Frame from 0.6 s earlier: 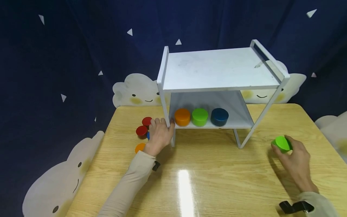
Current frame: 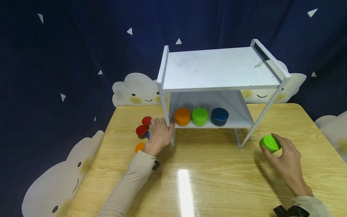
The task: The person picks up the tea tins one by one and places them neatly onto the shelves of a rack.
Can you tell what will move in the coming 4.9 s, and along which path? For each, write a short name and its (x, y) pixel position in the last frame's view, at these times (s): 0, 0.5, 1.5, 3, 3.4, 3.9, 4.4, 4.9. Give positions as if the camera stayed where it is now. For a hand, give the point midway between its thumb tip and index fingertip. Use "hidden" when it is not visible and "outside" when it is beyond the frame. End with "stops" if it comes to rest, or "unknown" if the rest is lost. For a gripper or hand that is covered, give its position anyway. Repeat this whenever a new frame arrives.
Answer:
green tea tin: (270, 144) (265, 143) (247, 131) (238, 117) stops
left hand: (170, 125) (170, 125) (170, 125) (170, 126) (170, 126) (170, 125) (170, 125) (167, 133)
right hand: (269, 141) (264, 140) (245, 129) (252, 120) (260, 117) (253, 119) (255, 123) (255, 123)

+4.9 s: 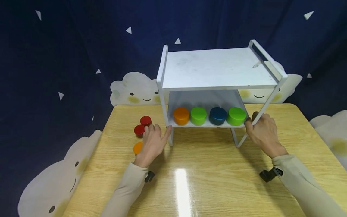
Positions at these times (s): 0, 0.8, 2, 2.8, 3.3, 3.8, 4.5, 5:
orange tea tin: (138, 148) (143, 147) (148, 144) (157, 140) (167, 138) (185, 134) (203, 128) (222, 113)
left hand: (166, 133) (146, 144) (151, 141) (162, 138) (172, 137) (190, 133) (209, 126) (228, 112)

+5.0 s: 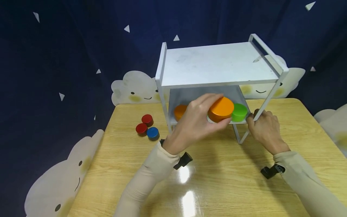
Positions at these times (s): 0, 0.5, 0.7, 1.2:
orange tea tin: (221, 110) (238, 98) (247, 91) (264, 67)
left hand: (227, 108) (245, 96) (253, 89) (269, 67)

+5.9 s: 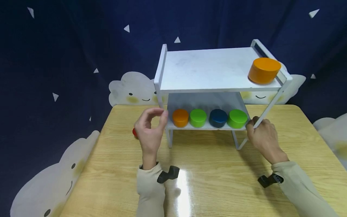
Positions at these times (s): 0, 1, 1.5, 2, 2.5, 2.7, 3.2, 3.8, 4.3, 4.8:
blue tea tin: hidden (150, 137) (151, 137) (151, 137) (152, 137) (153, 137) (151, 135) (158, 137) (176, 134) (190, 130)
left hand: (165, 111) (152, 135) (152, 138) (153, 137) (154, 137) (155, 137) (154, 136) (161, 138) (178, 135) (191, 131)

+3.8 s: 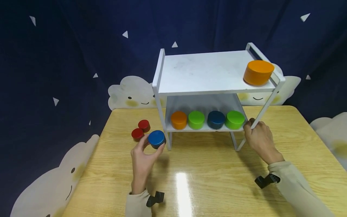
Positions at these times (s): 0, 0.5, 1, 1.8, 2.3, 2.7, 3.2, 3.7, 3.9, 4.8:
blue tea tin: (157, 139) (175, 136) (188, 132) (209, 117) (223, 90) (228, 75) stops
left hand: (160, 140) (177, 137) (189, 132) (210, 118) (224, 91) (231, 75) (231, 74) (232, 75) (232, 75) (229, 73)

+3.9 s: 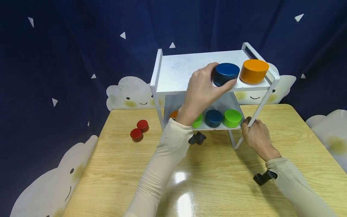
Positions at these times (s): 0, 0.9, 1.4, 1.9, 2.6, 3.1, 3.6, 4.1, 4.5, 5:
left hand: (229, 74) (225, 72) (225, 73) (224, 74) (223, 74) (224, 74) (224, 75) (222, 74) (205, 98) (158, 135)

